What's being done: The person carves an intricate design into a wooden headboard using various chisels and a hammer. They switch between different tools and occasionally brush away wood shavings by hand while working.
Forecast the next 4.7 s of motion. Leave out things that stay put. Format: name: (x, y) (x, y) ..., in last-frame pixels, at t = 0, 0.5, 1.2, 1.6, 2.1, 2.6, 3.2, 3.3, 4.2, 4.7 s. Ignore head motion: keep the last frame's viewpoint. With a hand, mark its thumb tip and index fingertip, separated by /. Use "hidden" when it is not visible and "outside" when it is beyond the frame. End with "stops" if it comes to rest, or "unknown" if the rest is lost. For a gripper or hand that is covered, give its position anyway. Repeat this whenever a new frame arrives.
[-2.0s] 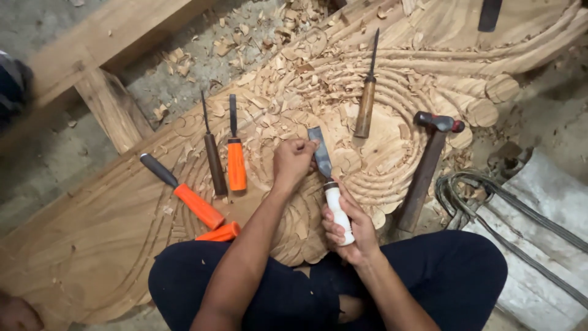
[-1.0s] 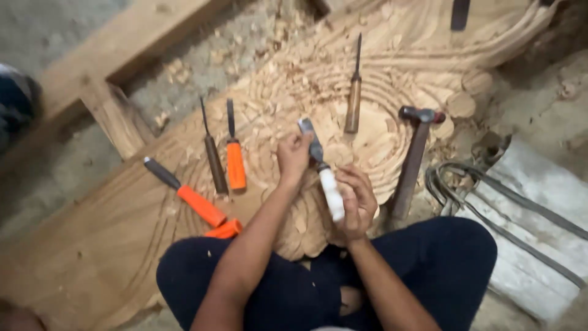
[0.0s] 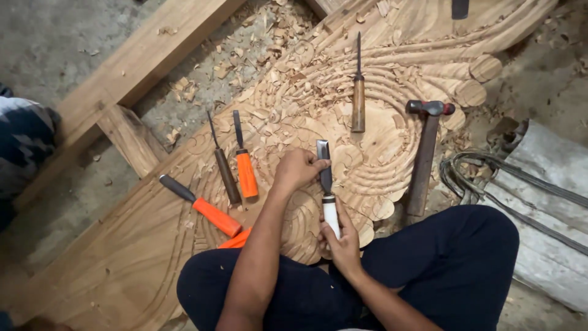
wide chisel with white handle: (328, 195) (326, 195) (322, 175) (330, 192) (325, 178) (327, 179) (325, 189) (325, 184) (323, 171) (329, 168)
left hand: (328, 163)/(318, 172) (326, 162)/(315, 173) (309, 144)/(308, 152) (328, 163)/(316, 174) (318, 149)/(316, 163) (318, 148)/(316, 161) (318, 154)/(314, 162) (321, 157)/(313, 169) (317, 146)/(310, 155) (320, 141)/(314, 151)
right hand: (323, 225)/(337, 197) (322, 223)/(336, 195) (325, 200)/(332, 174) (328, 221)/(338, 193) (326, 206)/(335, 177) (329, 206)/(335, 177) (323, 218)/(334, 190) (323, 213)/(334, 185) (328, 198)/(334, 170) (358, 201)/(352, 183)

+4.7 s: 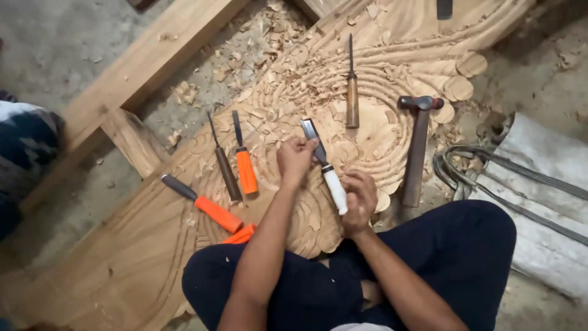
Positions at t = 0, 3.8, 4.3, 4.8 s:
wide chisel with white handle: (326, 168) (298, 227) (349, 226) (342, 215)
left hand: (317, 146)/(312, 155) (277, 206)/(270, 206) (335, 200)/(328, 200) (335, 183)/(331, 184)

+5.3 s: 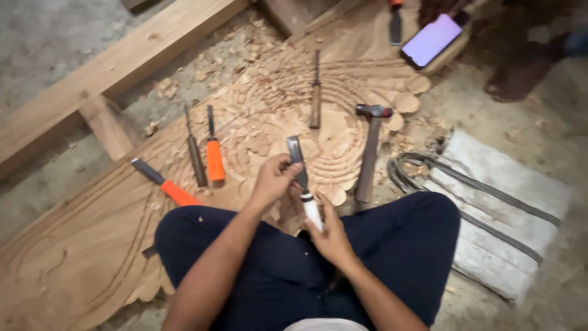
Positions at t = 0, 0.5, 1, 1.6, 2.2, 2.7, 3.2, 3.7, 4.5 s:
wide chisel with white handle: (305, 192) (343, 190) (303, 212) (311, 215) (305, 210) (334, 187) (309, 214) (316, 209) (298, 212)
left hand: (301, 165)/(300, 168) (266, 146)/(254, 132) (297, 190)/(301, 196) (299, 193)/(303, 202) (294, 186)/(297, 192) (282, 191)/(284, 174) (297, 188)/(298, 195) (300, 185)/(301, 193) (290, 180)/(293, 186)
right hand: (301, 225)/(316, 194) (339, 212)/(335, 203) (314, 226)/(310, 208) (321, 227)/(314, 210) (312, 224)/(308, 206) (341, 210)/(341, 189) (321, 229)/(315, 209) (333, 217)/(319, 205) (306, 227)/(302, 207)

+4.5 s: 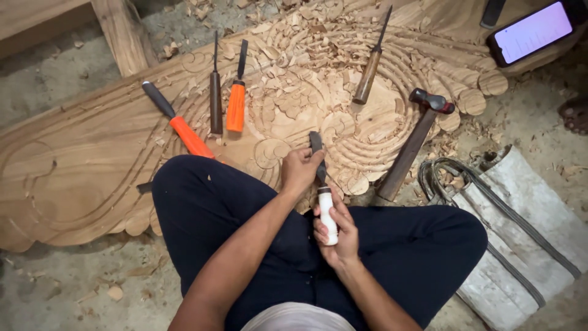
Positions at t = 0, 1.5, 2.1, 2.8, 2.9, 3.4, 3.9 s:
wide chisel with white handle: (323, 188) (324, 190) (312, 173) (328, 194) (331, 197) (322, 189) (316, 165)
left hand: (323, 151)/(323, 157) (322, 157)/(319, 162) (306, 128)/(311, 129) (322, 158)/(318, 163) (321, 160)/(318, 164) (319, 153)/(315, 158) (321, 120)/(322, 125)
right hand: (331, 209)/(329, 184) (327, 209)/(331, 183) (314, 197)/(323, 169) (334, 212)/(336, 187) (339, 212)/(338, 188) (325, 208)/(329, 184) (313, 187)/(327, 164)

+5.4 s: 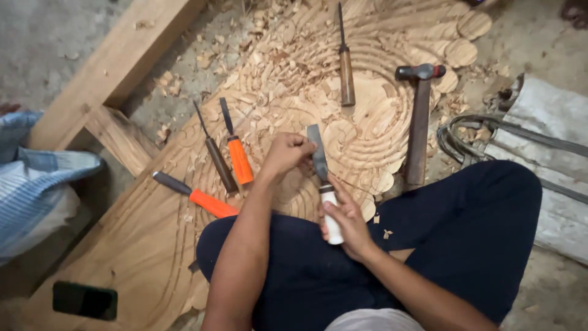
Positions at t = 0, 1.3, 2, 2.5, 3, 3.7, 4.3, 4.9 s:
wide chisel with white handle: (325, 187) (333, 200) (340, 198) (337, 201) (332, 184) (327, 202) (323, 184) (326, 201)
left hand: (316, 141)/(316, 151) (320, 158)/(321, 165) (320, 164)/(318, 174) (322, 167)/(318, 174) (323, 143)/(327, 152) (322, 164)/(318, 170) (320, 141)/(322, 145) (323, 162)/(319, 168)
right hand: (327, 204)/(332, 174) (334, 213)/(334, 186) (347, 212)/(347, 185) (341, 214)/(336, 189) (331, 198)/(335, 173) (331, 214)/(331, 191) (324, 198)/(331, 173) (330, 215)/(330, 190)

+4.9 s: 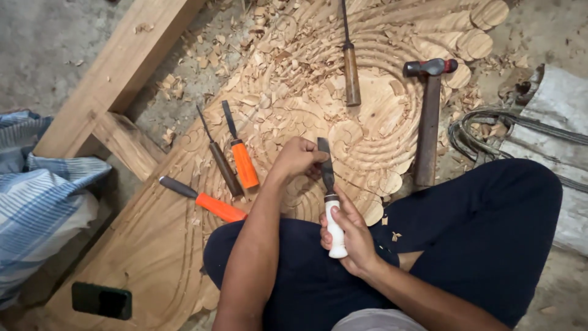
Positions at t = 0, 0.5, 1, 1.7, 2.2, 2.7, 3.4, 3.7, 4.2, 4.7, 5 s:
wide chisel with white handle: (331, 197) (325, 186) (363, 174) (367, 173) (369, 169) (387, 134) (378, 105) (371, 116) stops
thin chisel with dark brown handle: (217, 151) (217, 151) (217, 151) (217, 151) (217, 151) (217, 151) (203, 136) (265, 53) (304, 64) (299, 65) (289, 69)
left hand: (326, 156)/(323, 162) (324, 141)/(322, 150) (313, 138)/(325, 130) (309, 127)/(308, 96) (312, 135)/(326, 117) (286, 144)/(296, 132) (217, 134)/(208, 124) (256, 26)/(269, 13) (291, 42)/(307, 35) (295, 48)/(302, 38) (286, 53)/(295, 44)
right hand: (334, 210)/(334, 185) (326, 199)/(333, 175) (359, 194)/(368, 166) (359, 192)/(369, 167) (355, 193)/(371, 164) (373, 159)/(390, 134) (371, 127)/(390, 99) (323, 181)/(314, 171) (320, 197)/(309, 189) (319, 194)/(307, 188) (318, 190)/(307, 183)

